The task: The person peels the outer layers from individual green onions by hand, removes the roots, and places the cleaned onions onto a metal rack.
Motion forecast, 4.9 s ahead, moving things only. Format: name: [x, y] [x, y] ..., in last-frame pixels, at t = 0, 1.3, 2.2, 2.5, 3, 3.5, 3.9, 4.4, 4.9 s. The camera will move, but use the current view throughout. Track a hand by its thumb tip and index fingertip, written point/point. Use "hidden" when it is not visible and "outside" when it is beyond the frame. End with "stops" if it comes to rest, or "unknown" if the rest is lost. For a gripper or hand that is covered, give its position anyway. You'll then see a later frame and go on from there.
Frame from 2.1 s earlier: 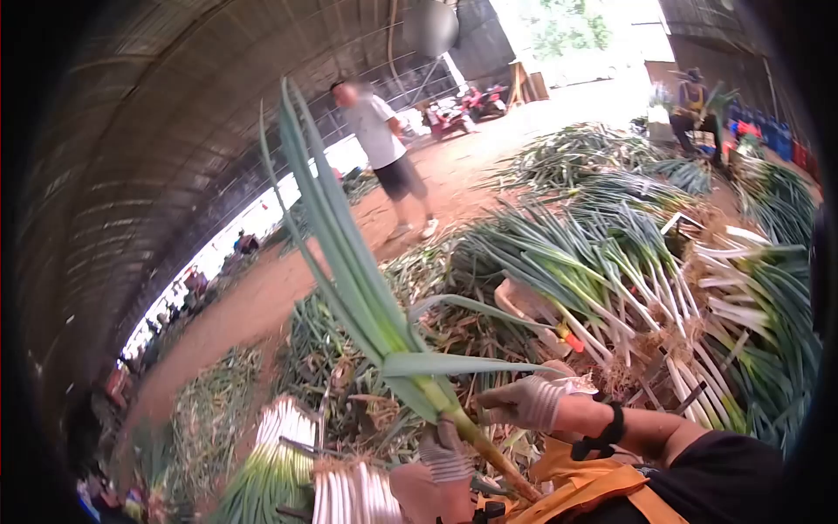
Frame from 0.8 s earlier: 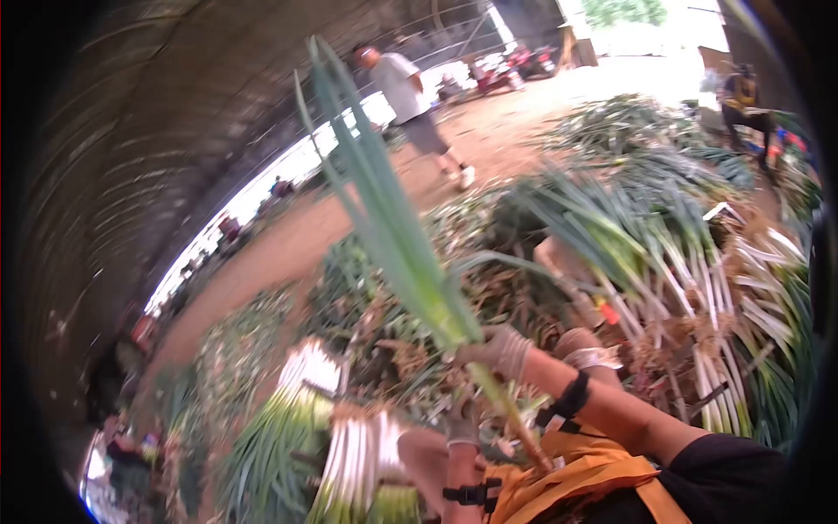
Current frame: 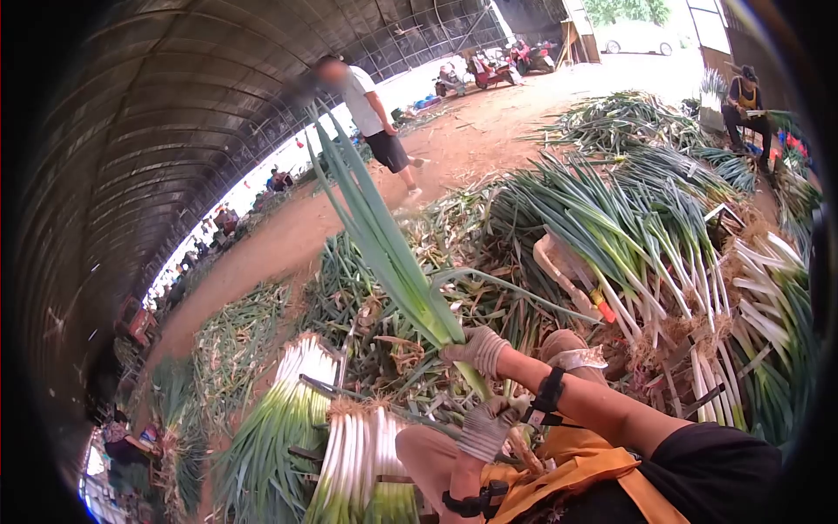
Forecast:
green onion with a bent leaf: [422, 304] [445, 318] [449, 331] [450, 331] [449, 330] [457, 331] [465, 326] [465, 330] [517, 251]
left hand: [520, 407]/[516, 407] [510, 422]/[513, 426] [512, 425]/[515, 426] [510, 424]/[513, 426] [513, 427]/[515, 428] [514, 446]/[519, 437] [518, 433]/[517, 424] [524, 442]/[508, 439] [509, 515]/[511, 514]
right hand: [445, 354]/[450, 352] [463, 381]/[467, 386] [461, 383]/[466, 386] [463, 382]/[468, 385] [462, 384]/[468, 387] [466, 377]/[473, 381] [473, 376]/[479, 380] [471, 376]/[478, 381] [498, 257]/[505, 268]

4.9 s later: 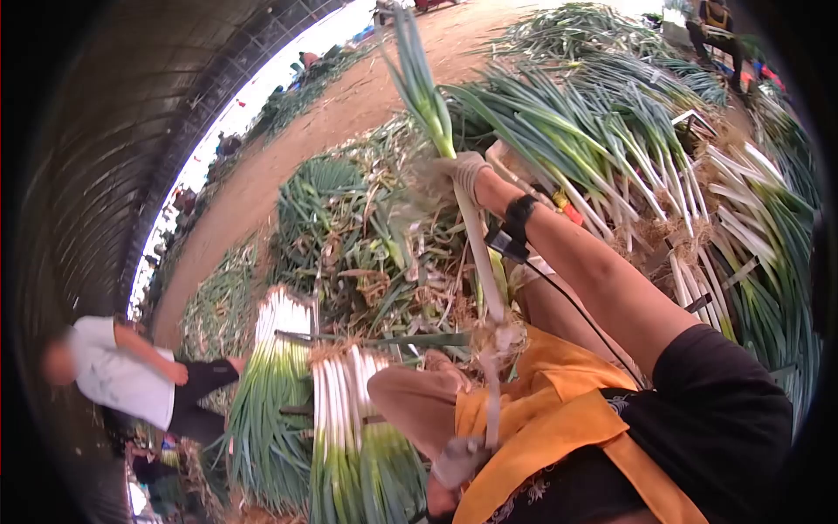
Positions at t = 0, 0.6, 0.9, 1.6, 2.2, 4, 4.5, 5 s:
green onion with a bent leaf: [449, 155] [425, 210] [421, 253] [414, 259] [395, 290] [443, 219] stops
left hand: [491, 448]/[494, 447] [474, 341]/[470, 331] [478, 371]/[481, 366] [470, 370]/[471, 367] [452, 362]/[469, 352] [488, 359]/[483, 349] unknown
right hand: [433, 165]/[443, 176] [416, 236]/[411, 238] [414, 283]/[411, 282] [406, 293]/[415, 302] [400, 331]/[392, 334] [434, 254]/[443, 262] unknown

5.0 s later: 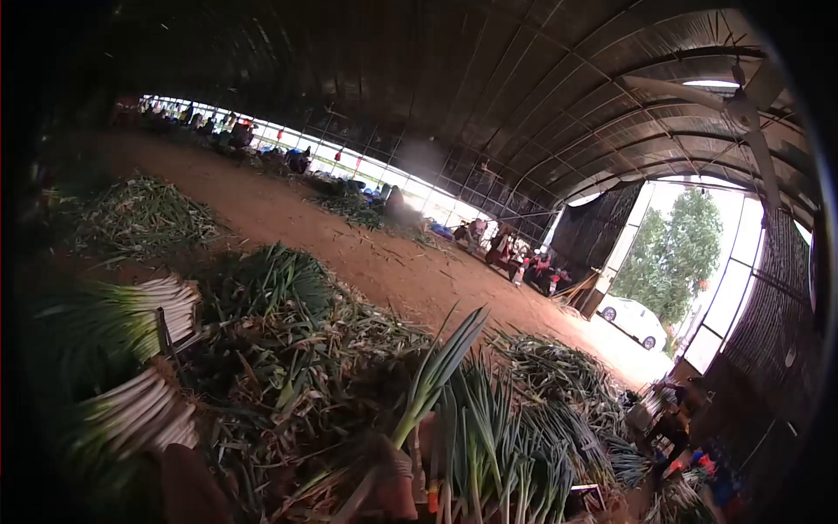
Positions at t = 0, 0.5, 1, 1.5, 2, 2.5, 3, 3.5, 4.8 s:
green onion with a bent leaf: [372, 439] [373, 437] [403, 434] [392, 429] [397, 433] [384, 436] outside outside hidden
large green onion with straight leaves: hidden hidden hidden hidden hidden hidden hidden [347, 478] [313, 455]

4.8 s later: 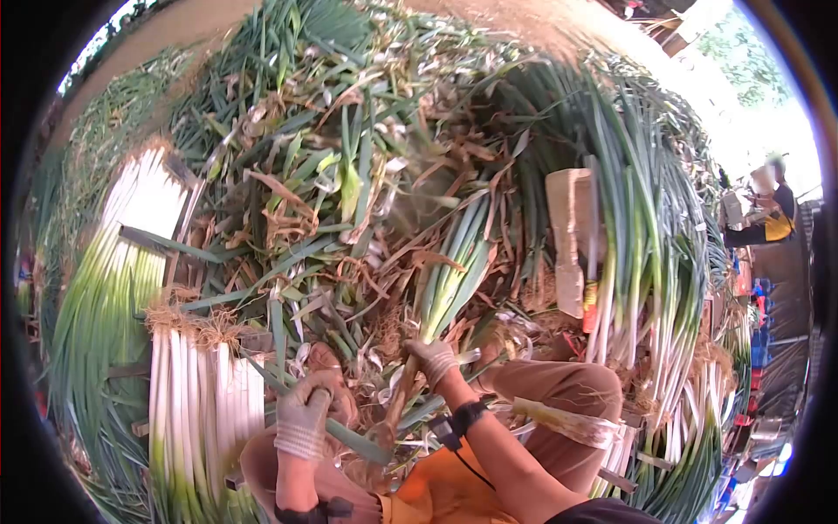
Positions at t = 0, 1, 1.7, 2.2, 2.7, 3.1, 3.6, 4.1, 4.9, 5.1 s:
large green onion with straight leaves: [436, 314] outside hidden outside outside outside outside hidden hidden hidden
left hand: [329, 389]/[336, 378] outside outside unknown
right hand: [408, 343]/[410, 355] [503, 476]/[498, 463] outside outside outside outside outside outside outside outside

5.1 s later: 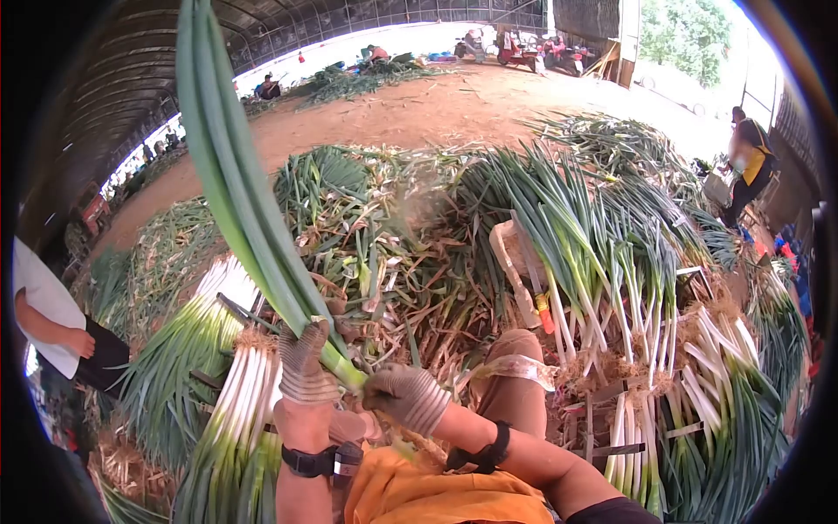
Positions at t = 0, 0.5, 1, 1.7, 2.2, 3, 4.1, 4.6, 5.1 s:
large green onion with straight leaves: [295, 301] [284, 312] [287, 316] [291, 309] [301, 306] [307, 316] [271, 326] [198, 319] [237, 315]
left hand: [324, 320]/[319, 300] [311, 327]/[307, 304] [313, 334]/[302, 297] [319, 324]/[313, 305] [332, 325]/[314, 303] [352, 353]/[332, 314] [317, 383]/[300, 328] [287, 423]/[274, 347] unknown
right hand: [370, 404]/[369, 388] [428, 413]/[426, 407] [365, 401]/[365, 390] [367, 399]/[365, 386] [366, 399]/[366, 377] [392, 405]/[387, 389] [418, 397]/[419, 405] [421, 398]/[414, 395] unknown

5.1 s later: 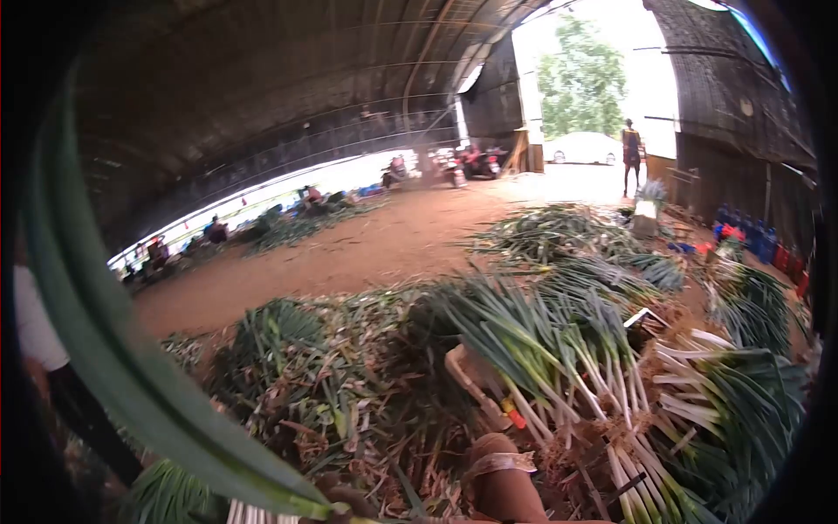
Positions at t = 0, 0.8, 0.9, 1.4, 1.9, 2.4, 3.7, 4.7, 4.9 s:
large green onion with straight leaves: [255, 458] [300, 452] [297, 451] [274, 456] [230, 477] [222, 461] [260, 456] [288, 461] [293, 462]

